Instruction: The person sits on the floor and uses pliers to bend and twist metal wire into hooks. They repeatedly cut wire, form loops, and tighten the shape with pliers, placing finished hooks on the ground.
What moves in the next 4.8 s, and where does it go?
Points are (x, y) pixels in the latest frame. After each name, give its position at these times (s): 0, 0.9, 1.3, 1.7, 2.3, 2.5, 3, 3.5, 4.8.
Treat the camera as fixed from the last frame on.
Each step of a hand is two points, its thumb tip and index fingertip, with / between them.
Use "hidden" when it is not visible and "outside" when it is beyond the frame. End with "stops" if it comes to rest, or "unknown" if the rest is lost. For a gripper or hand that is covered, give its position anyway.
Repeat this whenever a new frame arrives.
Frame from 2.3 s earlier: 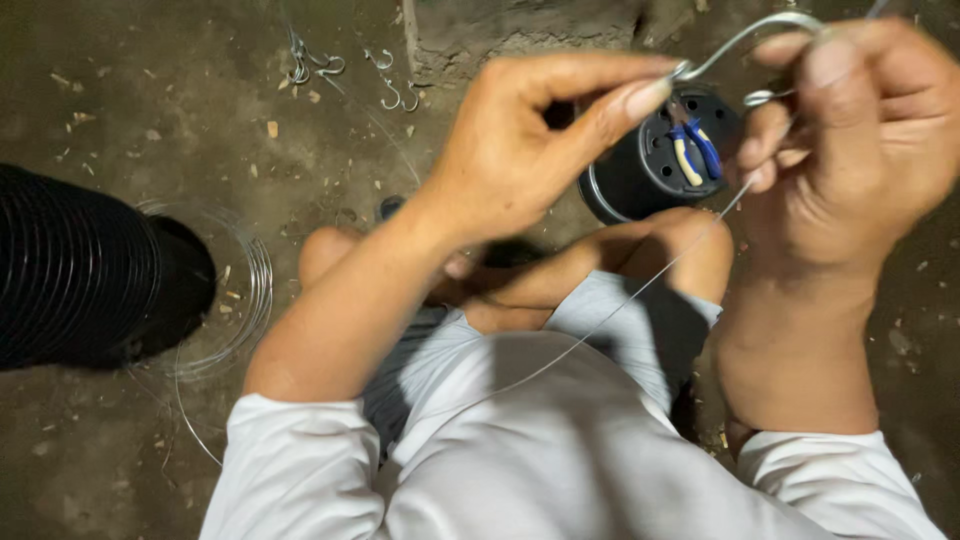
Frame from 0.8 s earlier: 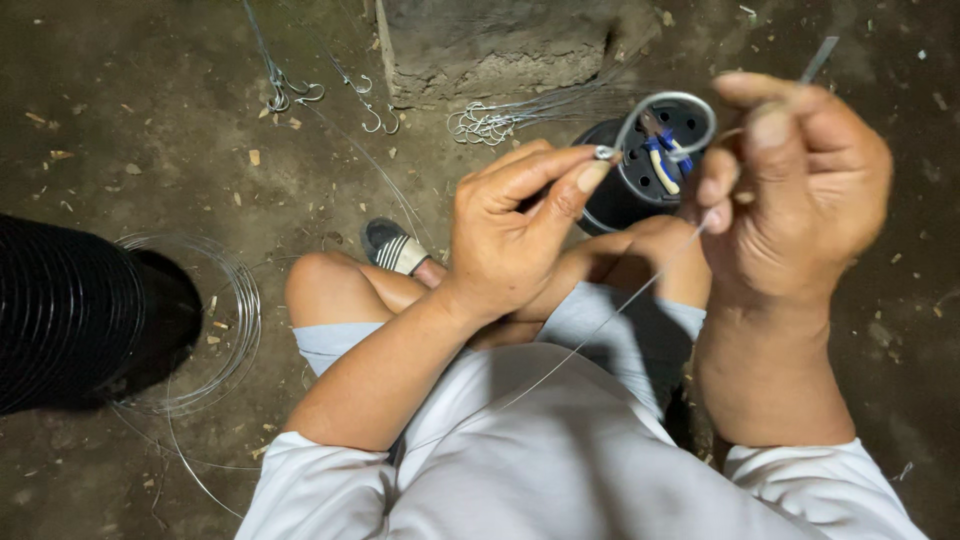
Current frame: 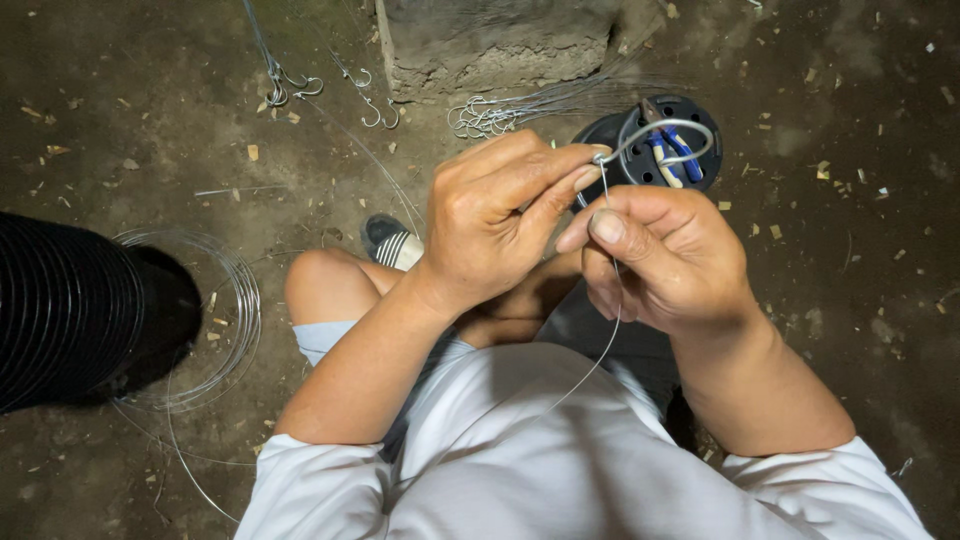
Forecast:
metal hook with wire strands: (630, 139) (561, 117) (574, 155) (581, 175) (582, 192) (581, 197) (585, 204) (586, 203) (593, 195)
length of thin wire: (618, 307) (543, 319) (558, 300) (556, 304) (567, 312) (567, 315) (569, 316) (553, 308) (542, 289)
left hand: (586, 176)/(593, 149) (537, 145)/(536, 116) (541, 179)/(555, 145) (542, 199)/(563, 165) (543, 220)/(572, 175) (546, 225)/(572, 177) (546, 231)/(575, 184) (555, 233)/(577, 189) (562, 218)/(573, 189)
right hand: (608, 216)/(573, 244) (579, 249)/(552, 248) (585, 204)/(560, 208) (588, 201)/(562, 213) (591, 210)/(570, 222) (590, 212)/(573, 225) (592, 216)/(583, 227) (594, 211)/(576, 210) (578, 214)/(598, 198)

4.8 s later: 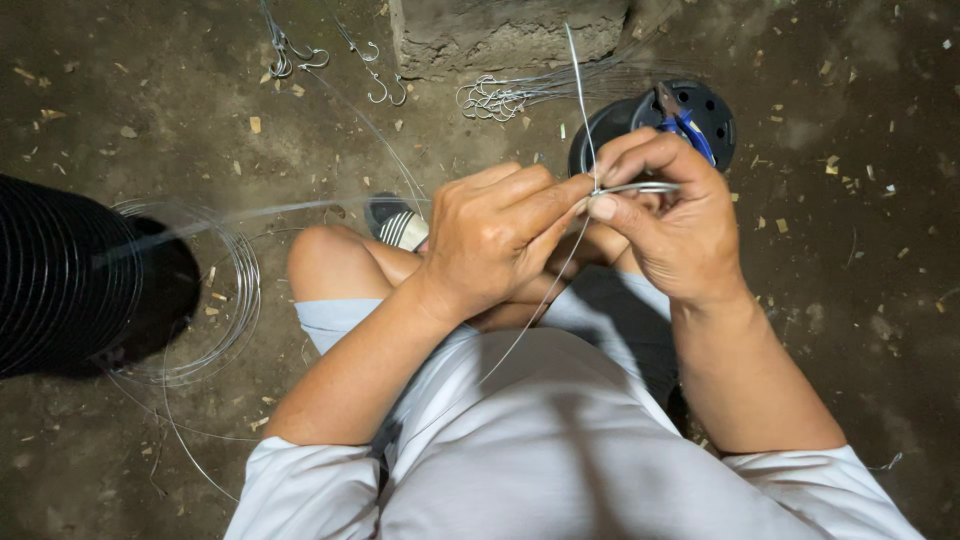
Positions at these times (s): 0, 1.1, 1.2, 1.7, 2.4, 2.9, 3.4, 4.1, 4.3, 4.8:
metal hook with wire strands: (612, 189) (621, 191) (624, 191) (639, 170) (603, 159) (597, 153) (596, 172) (619, 228) (609, 219) (591, 183)
length of thin wire: (552, 285) (589, 166) (592, 166) (614, 161) (583, 179) (582, 190) (596, 191) (604, 199) (588, 204) (587, 213)
left hand: (578, 213)/(591, 182) (588, 221)/(605, 228) (585, 217)/(603, 233) (592, 209)/(611, 218) (573, 176)/(571, 171) (570, 174)/(564, 171) (566, 200)/(564, 188) (577, 244)/(592, 220) (575, 234)/(582, 216) (559, 208)/(561, 189)
right hand: (594, 208)/(616, 192) (635, 184)/(632, 200) (640, 185)/(634, 200) (666, 171)/(650, 170) (599, 210)/(592, 187) (593, 217)/(587, 185) (611, 219)/(622, 184) (621, 166)/(624, 164) (597, 180)/(598, 194) (607, 236)/(593, 246)

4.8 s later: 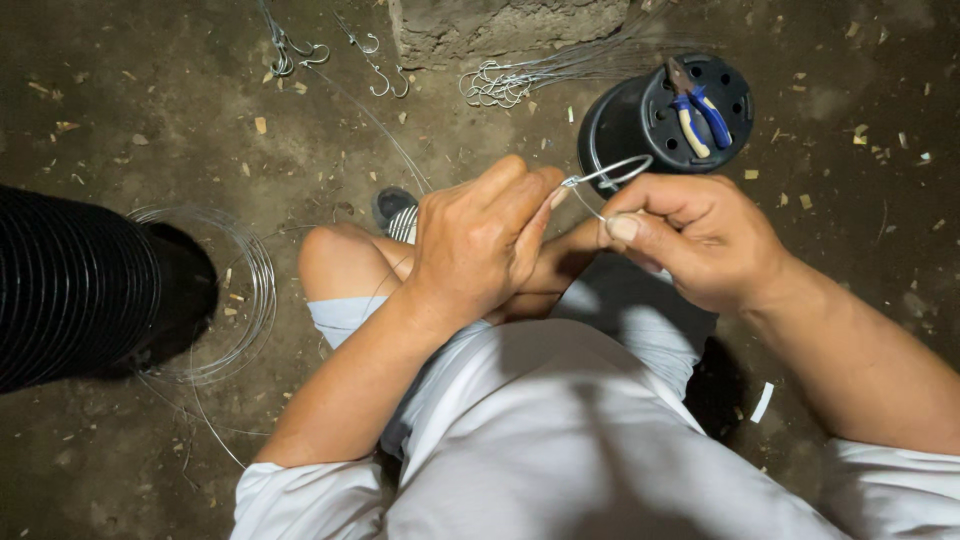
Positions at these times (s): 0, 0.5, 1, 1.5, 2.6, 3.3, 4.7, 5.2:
metal hook with wire strands: (588, 175) (559, 153) (573, 167) (591, 212) (583, 168) (597, 214) (592, 200) (600, 210)
length of thin wire: (586, 206) (570, 213) (558, 184) (571, 184) (570, 182) (580, 211) (577, 211) (584, 217)
left hand: (555, 202)/(557, 182) (537, 182)/(532, 177) (550, 195)/(548, 186) (555, 234)/(565, 220) (552, 205)/(549, 186) (564, 234)/(575, 218) (554, 225)/(563, 198) (566, 231)/(581, 207)
right hand: (610, 228)/(595, 238) (643, 192)/(663, 160) (600, 223)/(595, 204) (604, 153)/(594, 132) (602, 209)/(599, 176) (594, 194)/(590, 186) (638, 191)/(607, 211) (648, 192)/(625, 194)

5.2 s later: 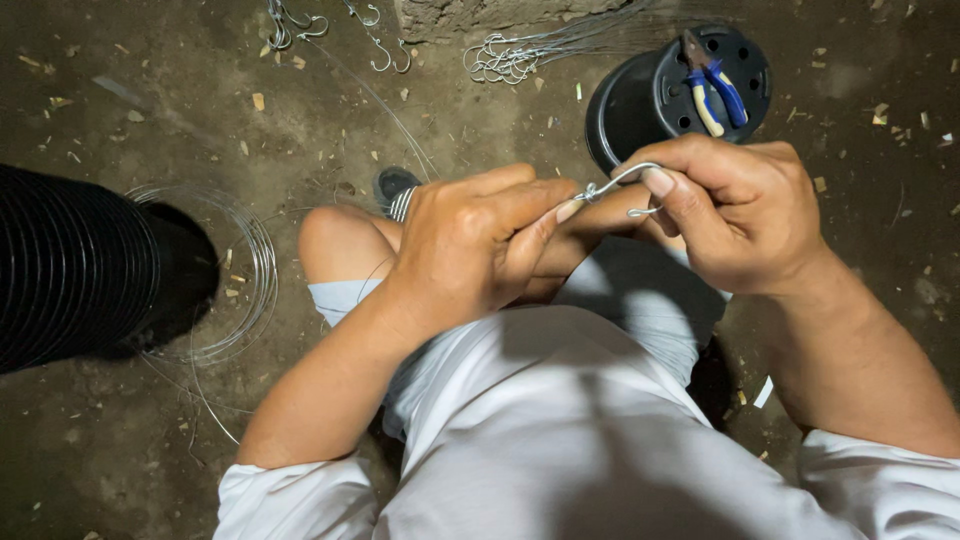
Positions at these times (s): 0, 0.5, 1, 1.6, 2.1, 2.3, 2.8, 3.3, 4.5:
metal hook with wire strands: (600, 189) (594, 177) (585, 176) (585, 188) (595, 184) (591, 187) (595, 197) (592, 190) (587, 205)
length of thin wire: (582, 197) (580, 190) (580, 200) (564, 189) (580, 173) (576, 192) (577, 203) (575, 202) (567, 214)
left hand: (563, 213)/(578, 187) (569, 189)/(576, 154) (569, 187)/(556, 168) (568, 177)/(554, 228) (563, 212)/(562, 166) (568, 205)/(573, 161) (564, 223)/(567, 204) (562, 209)/(566, 169) (567, 180)/(553, 232)
right hand: (652, 167)/(628, 170) (646, 166)/(610, 172) (634, 170)/(602, 175) (635, 169)/(609, 168) (650, 170)/(622, 173) (645, 174)/(618, 174) (641, 173)/(616, 174) (635, 179)/(608, 183) (636, 178)/(612, 175)

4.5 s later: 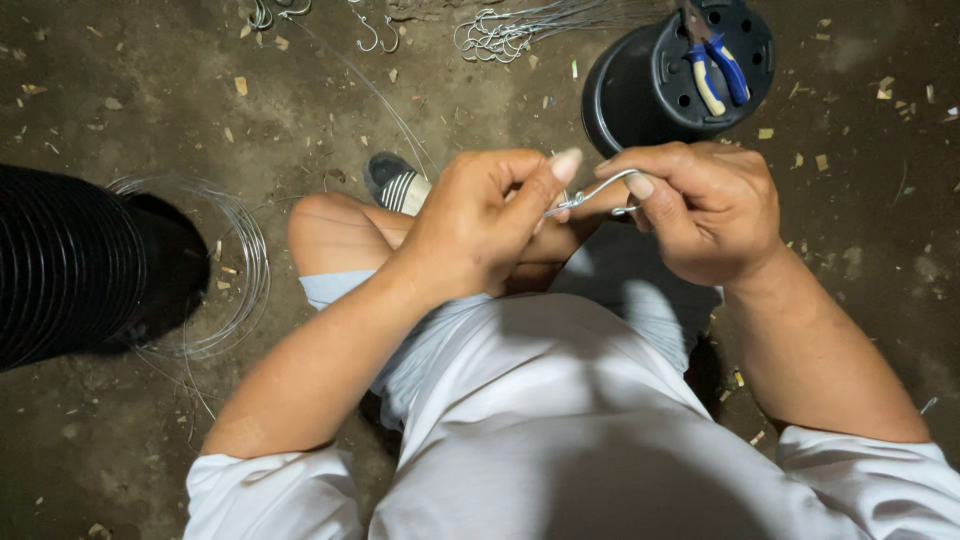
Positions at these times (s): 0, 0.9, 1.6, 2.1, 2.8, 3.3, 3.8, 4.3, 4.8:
metal hook with wire strands: (585, 195) (535, 122) (424, 117) (334, 144) (364, 139) (362, 133) (364, 135) (373, 135) (376, 139)
pliers with blue and cream handles: (711, 57) (711, 57) (711, 57) (663, 58) (437, 133) (323, 293) (277, 303) (272, 296) (277, 295)
left hand: (564, 169)/(549, 223) (452, 221)/(469, 231) (398, 224)/(417, 233) (336, 159)/(360, 162) (367, 155)/(392, 156) (365, 152)/(396, 150) (369, 153)/(401, 151) (375, 154)/(407, 156) (382, 155)/(414, 157)
right hand: (637, 166)/(612, 163) (714, 48)/(729, 38) (751, 53)/(800, 22) (698, 99)/(732, 44) (570, 169)/(569, 139) (504, 267)/(488, 247) (466, 273)/(457, 256) (458, 266)/(457, 253) (459, 266)/(473, 253)

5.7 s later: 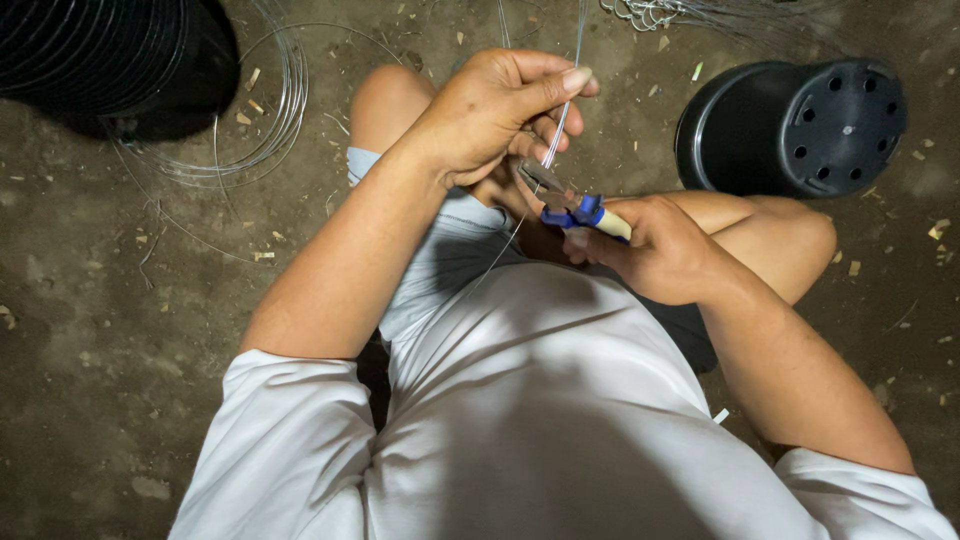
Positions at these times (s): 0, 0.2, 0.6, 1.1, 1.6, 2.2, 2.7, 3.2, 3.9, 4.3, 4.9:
metal hook with wire strands: (578, 57) (578, 58) (582, 59) (582, 64) (582, 65) (579, 61) (579, 2) (709, 38) (720, 128) (779, 25) (790, 82)
pliers with blue and cream handles: (578, 210) (578, 208) (578, 204) (581, 205) (581, 205) (581, 207) (715, 135) (763, 75) (892, 241) outside (680, 228)
left hand: (578, 79)/(591, 95) (579, 81)/(594, 93) (580, 82)/(597, 93) (582, 85)/(596, 98) (582, 88)/(596, 101) (579, 83)/(594, 96) (594, 108)/(605, 103) (676, 195)/(670, 158) (573, 33)/(588, 6) (561, 67)/(556, 76) (622, 141)/(635, 104)
right hand: (576, 246)/(564, 238) (576, 240)/(572, 226) (587, 232)/(594, 208) (590, 232)/(596, 214) (585, 234)/(598, 218) (598, 226)/(615, 215) (665, 159)/(676, 177) (701, 108)/(727, 94) (835, 272)/(830, 256) outside/(958, 264) (661, 253)/(666, 223)

